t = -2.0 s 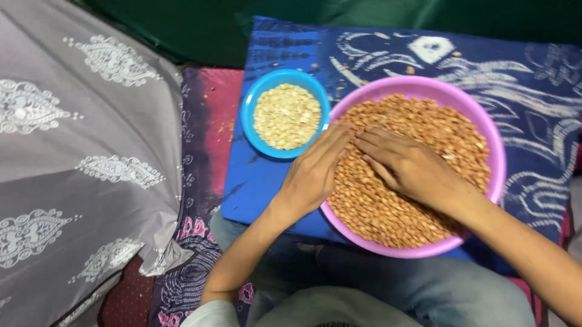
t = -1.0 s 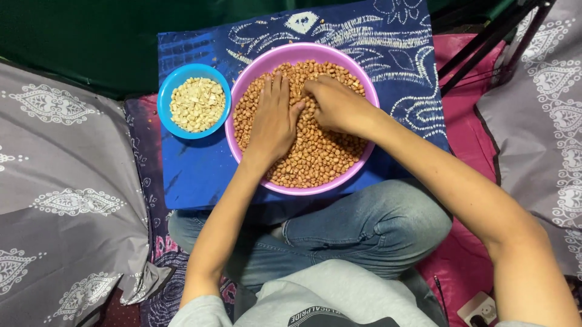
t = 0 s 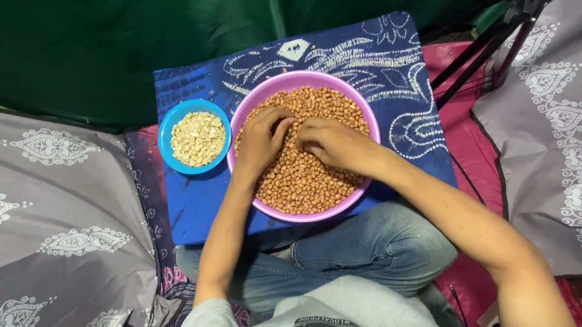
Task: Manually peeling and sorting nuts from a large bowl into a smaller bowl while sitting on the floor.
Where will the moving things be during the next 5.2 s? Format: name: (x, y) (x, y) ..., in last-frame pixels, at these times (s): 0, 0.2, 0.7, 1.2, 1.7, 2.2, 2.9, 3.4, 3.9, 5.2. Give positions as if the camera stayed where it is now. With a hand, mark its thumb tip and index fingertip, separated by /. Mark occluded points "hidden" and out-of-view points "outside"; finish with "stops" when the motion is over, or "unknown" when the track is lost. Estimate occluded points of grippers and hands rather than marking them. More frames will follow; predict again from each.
left hand: (293, 121)/(294, 118) (290, 123)/(292, 120) (278, 121)/(286, 116) (270, 116)/(266, 99) (272, 119)/(272, 105) (277, 123)/(280, 110) (282, 127)/(286, 117) (280, 124)/(284, 117) (295, 105)/(288, 91) (281, 140)/(284, 120)
right hand: (315, 148)/(296, 143) (317, 147)/(300, 149) (329, 123)/(307, 115) (310, 141)/(286, 117) (325, 132)/(306, 124) (321, 133)/(306, 123) (310, 154)/(292, 138) (317, 136)/(305, 129) (307, 103)/(301, 90) (311, 141)/(296, 141)

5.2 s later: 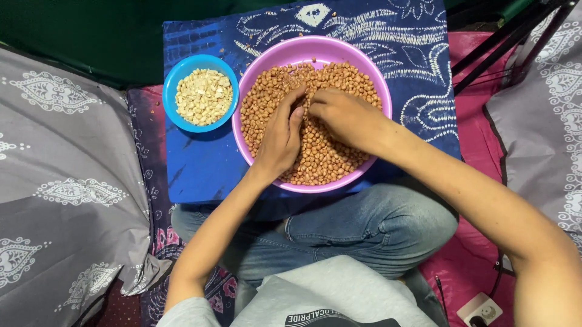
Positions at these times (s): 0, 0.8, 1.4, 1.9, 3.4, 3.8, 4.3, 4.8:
left hand: (298, 107)/(303, 87) (253, 102)/(274, 79) (264, 86)/(297, 54) (294, 103)/(293, 86) (312, 90)/(317, 87) (310, 87)/(315, 83) (306, 90)/(311, 83) (308, 92)/(312, 90)
right hand: (327, 114)/(311, 113) (314, 134)/(302, 127) (323, 115)/(312, 104) (326, 114)/(316, 102) (327, 84)/(330, 59) (322, 88)/(321, 79) (324, 93)/(325, 82) (325, 95)/(324, 87)

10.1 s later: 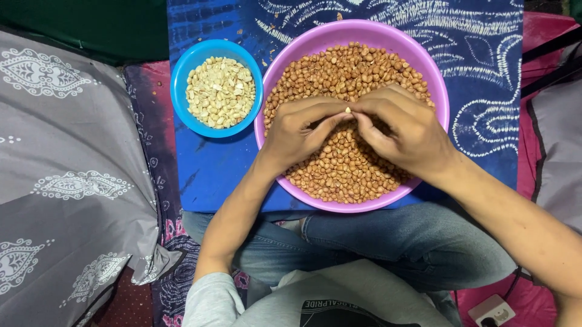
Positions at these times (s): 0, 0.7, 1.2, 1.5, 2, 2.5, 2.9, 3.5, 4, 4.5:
left hand: (342, 116)/(352, 110) (344, 119)/(352, 110) (346, 116)/(354, 112) (340, 108)/(349, 108) (341, 112)/(351, 114) (340, 111)/(349, 119) (342, 114)/(348, 124) (342, 112)/(350, 120) (340, 113)/(352, 115) (339, 112)/(348, 112)

